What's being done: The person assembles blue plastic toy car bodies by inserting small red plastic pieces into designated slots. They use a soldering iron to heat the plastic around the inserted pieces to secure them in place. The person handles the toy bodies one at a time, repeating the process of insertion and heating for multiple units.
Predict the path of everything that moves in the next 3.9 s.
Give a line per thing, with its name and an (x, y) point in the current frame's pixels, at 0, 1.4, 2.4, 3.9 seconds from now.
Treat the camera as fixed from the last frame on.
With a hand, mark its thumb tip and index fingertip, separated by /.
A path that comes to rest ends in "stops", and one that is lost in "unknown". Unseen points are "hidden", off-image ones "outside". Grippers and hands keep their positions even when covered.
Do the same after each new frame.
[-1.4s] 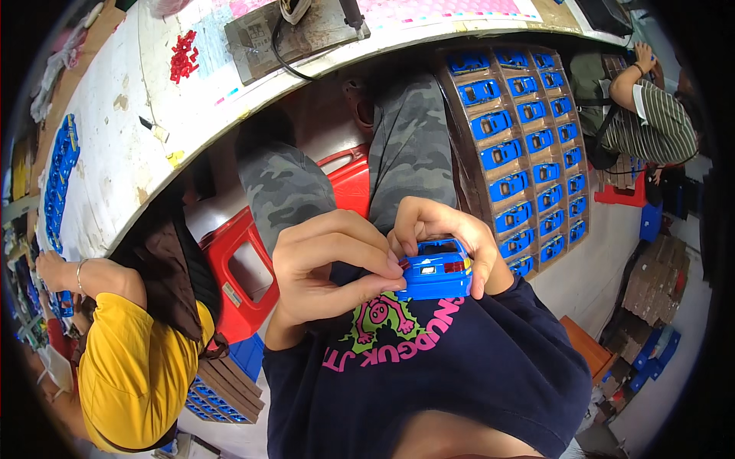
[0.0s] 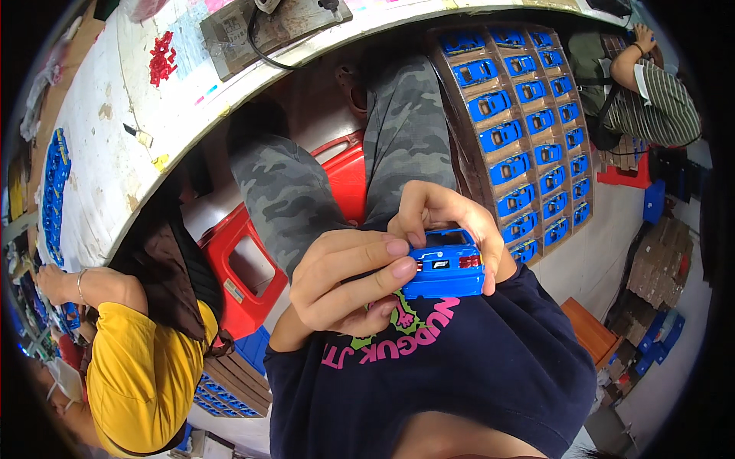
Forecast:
blue toy car body: (443, 266) (465, 256) (396, 88) (414, 28)
small red plastic piece: (417, 266) (444, 263) hidden hidden
left hand: (395, 291)/(409, 263) (433, 283)/(441, 253) (340, 114)/(344, 106) (262, 51)/(336, 26)
right hand: (503, 303)/(417, 235) (513, 278)/(432, 220) (413, 110)/(418, 66) (390, 64)/outside

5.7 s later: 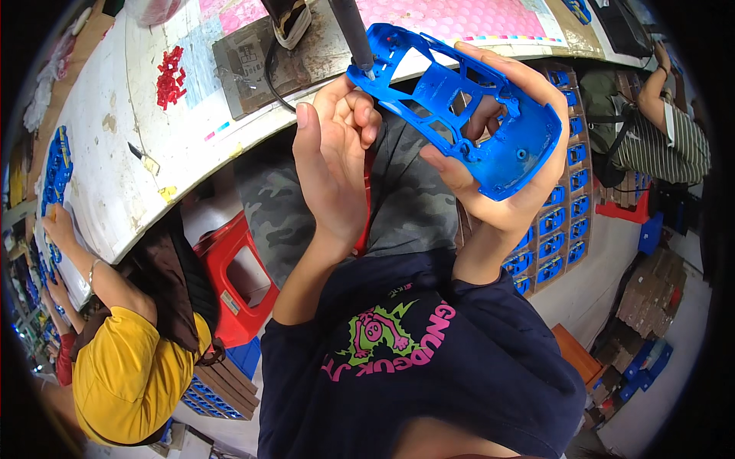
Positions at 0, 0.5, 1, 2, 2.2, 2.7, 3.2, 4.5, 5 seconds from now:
blue toy car body: (455, 107) (436, 131) (397, 209) (407, 249) (379, 256) (97, 148) (94, 174) stops
blue toy car body: (577, 10) (577, 10) (577, 10) (577, 10) (577, 10) (577, 10) (577, 10) (577, 10) outside
small red plastic piece: hidden hidden hidden (390, 266) (364, 273) hidden hidden hidden hidden
right hand: (422, 151)/(500, 58) (425, 168)/(470, 98) (445, 192)/(389, 194) (430, 200)/(389, 214) (393, 210)/(354, 222) (350, 250)/(316, 270) (358, 243)/(340, 253) (516, 22)/(512, 15) outside/(556, 3)

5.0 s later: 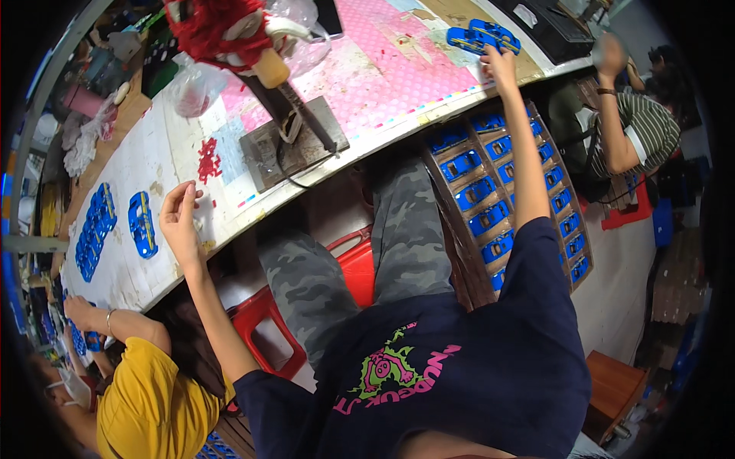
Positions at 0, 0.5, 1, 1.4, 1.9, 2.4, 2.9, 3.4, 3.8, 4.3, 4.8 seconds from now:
blue toy car body: (471, 41) (497, 64) (401, 294) (387, 301) (383, 297) (385, 303) (404, 316) (410, 311) (386, 280) (348, 205) (336, 154)
small red plastic piece: hidden (214, 217) (377, 284) (380, 297) (387, 304) (394, 312) (401, 319) (408, 316) hidden hidden hidden
left hand: (191, 188)/(190, 182) (202, 226)/(209, 217) (366, 289)/(368, 278) (372, 305)/(373, 294) (373, 298)/(377, 282) (375, 308)/(369, 290) (404, 348)/(399, 295) (393, 328)/(394, 304) (388, 306)/(386, 279) (343, 230)/(331, 227) (314, 199)/(339, 184)
right hand: (482, 47)/(492, 47) (541, 77)/(515, 72) (444, 335)/(407, 256) (427, 343)/(402, 261) (415, 335)/(405, 265) (413, 337)/(403, 275) (446, 352)/(399, 291) (457, 346)/(400, 289) (447, 294)/(386, 263) (432, 216)/(384, 196) (385, 189)/(388, 156)

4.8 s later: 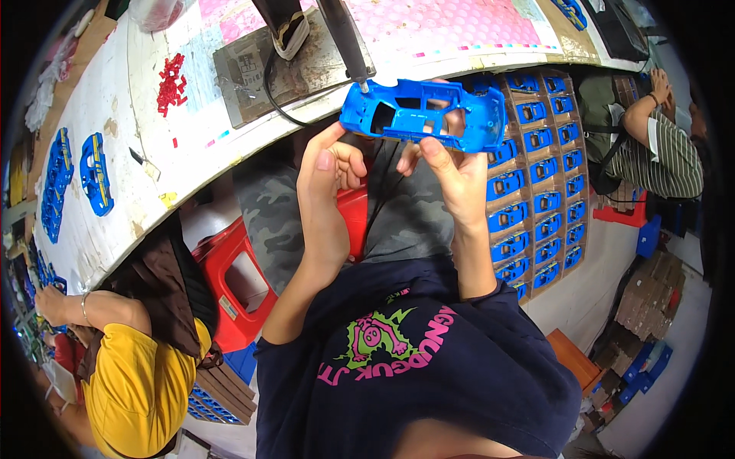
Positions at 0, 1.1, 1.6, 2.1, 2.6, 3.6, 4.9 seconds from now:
blue toy car body: (423, 115) (445, 114) (449, 115) (449, 113) (452, 114) (433, 154) (99, 169)
left hand: (316, 147)/(350, 123) (277, 119)/(352, 80) (278, 119)/(357, 83) (280, 115)/(360, 81) (280, 116)/(363, 82) (379, 189)/(378, 161) (159, 151)/(149, 140)
right hand: (419, 145)/(427, 100) (404, 145)/(456, 58) (407, 144)/(456, 60) (407, 142)/(460, 60) (399, 145)/(463, 54) (411, 181)/(445, 128) (345, 282)/(338, 265)

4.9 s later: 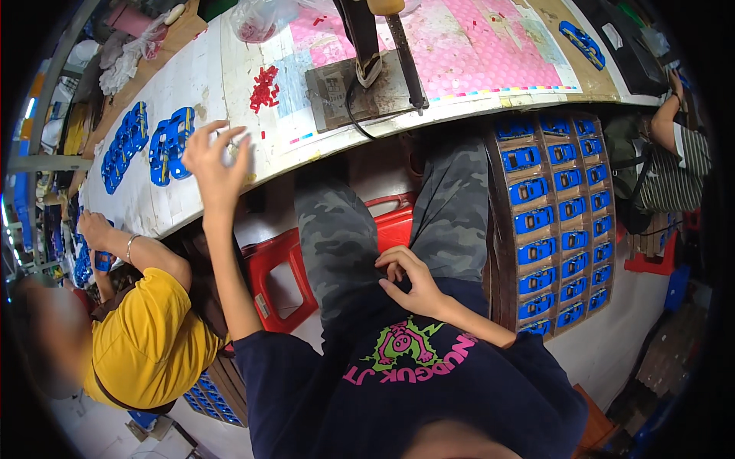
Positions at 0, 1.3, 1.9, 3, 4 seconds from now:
blue toy car body: (582, 44) (582, 44) (582, 43) (487, 213) (481, 274)
small red plastic piece: hidden hidden hidden (444, 209) (459, 290)
left hand: (244, 139)/(238, 128) (269, 94)/(267, 87) (244, 108)/(238, 100) (439, 226)/(451, 201) (439, 230)/(456, 198)
right hand: (384, 282)/(381, 265) (545, 127)/(547, 121) (585, 49)/(584, 57) (455, 275)/(484, 202) (481, 335)/(459, 255)

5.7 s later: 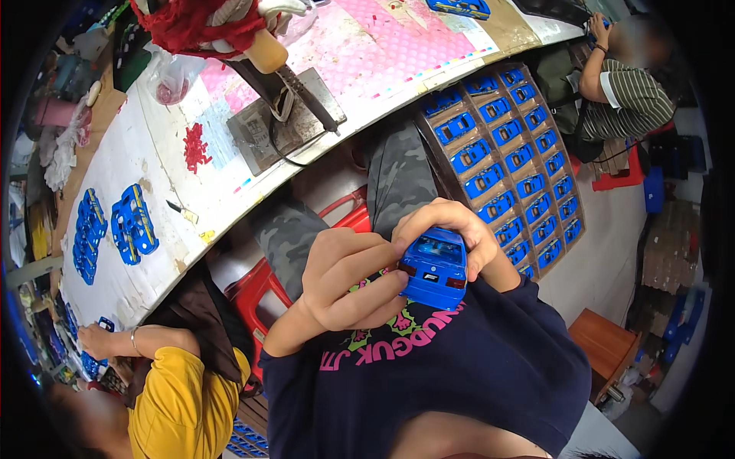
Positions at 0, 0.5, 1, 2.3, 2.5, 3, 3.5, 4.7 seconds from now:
blue toy car body: (434, 267) (437, 267) (454, 280) (455, 281) (456, 282) (467, 285) (449, 285) (446, 64)
small red plastic piece: (408, 270) (412, 276) (426, 308) (436, 312) (439, 311) (440, 300) (441, 289) (404, 239)
left hand: (402, 280)/(405, 273) (415, 295)/(414, 275) (437, 322)/(438, 275) (435, 325)/(429, 310) (434, 319)/(434, 310) (429, 319)/(445, 300) (418, 314)/(435, 300) (399, 245)/(396, 219)
right hand: (479, 285)/(397, 242) (486, 289)/(401, 247) (497, 300)/(411, 273) (508, 300)/(420, 284) (506, 298)/(418, 283) (513, 277)/(420, 291) (469, 253)/(401, 289) (418, 237)/(411, 225)

